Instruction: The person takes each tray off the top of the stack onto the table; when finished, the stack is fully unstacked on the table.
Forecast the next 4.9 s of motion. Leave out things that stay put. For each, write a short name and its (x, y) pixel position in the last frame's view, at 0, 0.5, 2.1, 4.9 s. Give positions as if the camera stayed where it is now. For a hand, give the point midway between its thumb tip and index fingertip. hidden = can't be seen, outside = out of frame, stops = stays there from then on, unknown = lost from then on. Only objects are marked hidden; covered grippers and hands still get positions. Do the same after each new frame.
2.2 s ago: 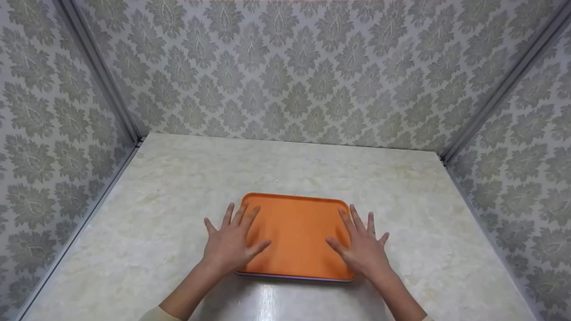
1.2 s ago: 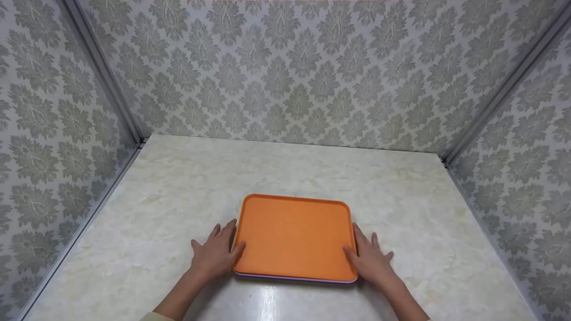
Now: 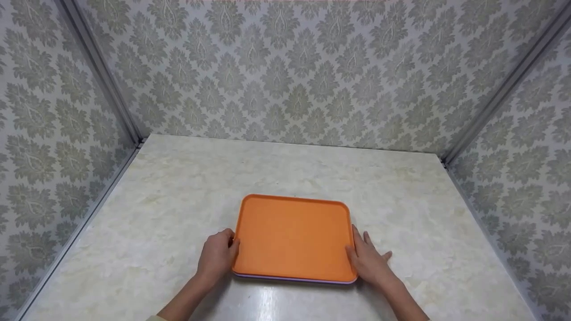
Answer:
orange tray: (294, 237) (288, 236) (222, 233) hidden
left hand: (234, 240) (226, 234) (153, 233) unknown

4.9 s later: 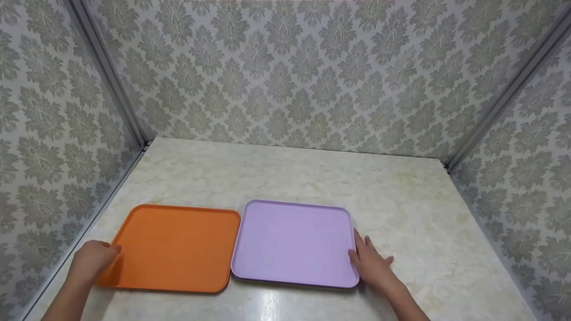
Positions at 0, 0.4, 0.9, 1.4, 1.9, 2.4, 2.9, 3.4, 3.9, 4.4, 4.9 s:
lavender tray: (295, 243) (295, 243) (295, 243) (295, 243) (295, 243) (295, 243) (295, 243) (296, 242) (292, 242) (281, 240) (273, 240)

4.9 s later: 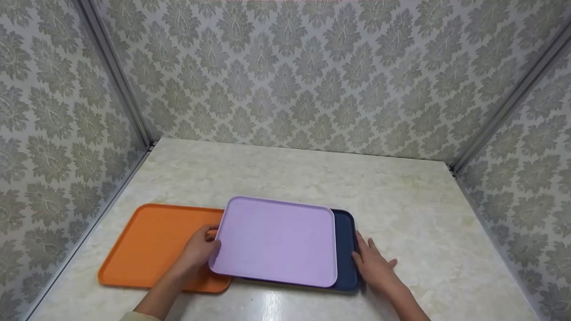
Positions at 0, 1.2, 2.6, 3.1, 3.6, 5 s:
lavender tray: (276, 241) (270, 225) (244, 186) (241, 179) stops
left hand: (216, 232) (204, 230) (189, 201) (188, 192) (191, 190) (226, 215)

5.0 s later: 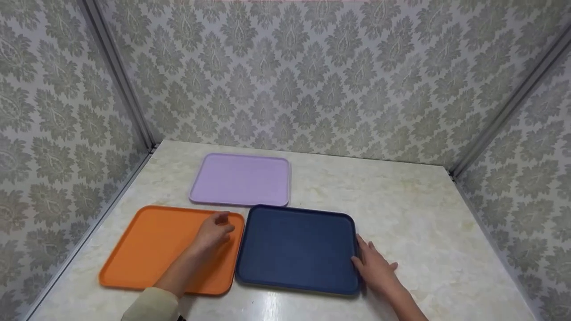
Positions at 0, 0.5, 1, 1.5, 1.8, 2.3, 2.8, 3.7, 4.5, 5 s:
navy blue tray: (299, 249) (299, 249) (308, 249) (321, 245) (332, 240) (336, 238) (336, 237) (350, 218) (356, 206) (358, 200)
left hand: (227, 217) (239, 233) stops
right hand: (351, 244) (351, 249) (359, 246) (371, 241) (380, 239) (382, 242) (387, 255) (399, 238) (401, 227) (405, 222)

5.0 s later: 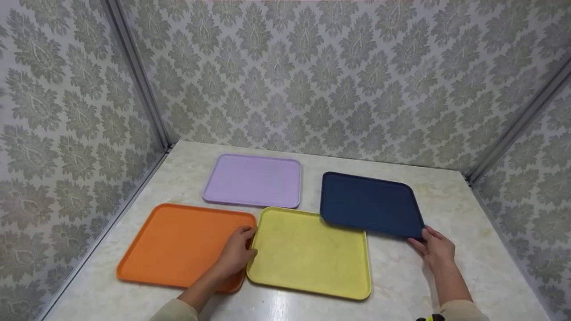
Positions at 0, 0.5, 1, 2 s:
right hand: (418, 227) (417, 226) (415, 223) (409, 218)

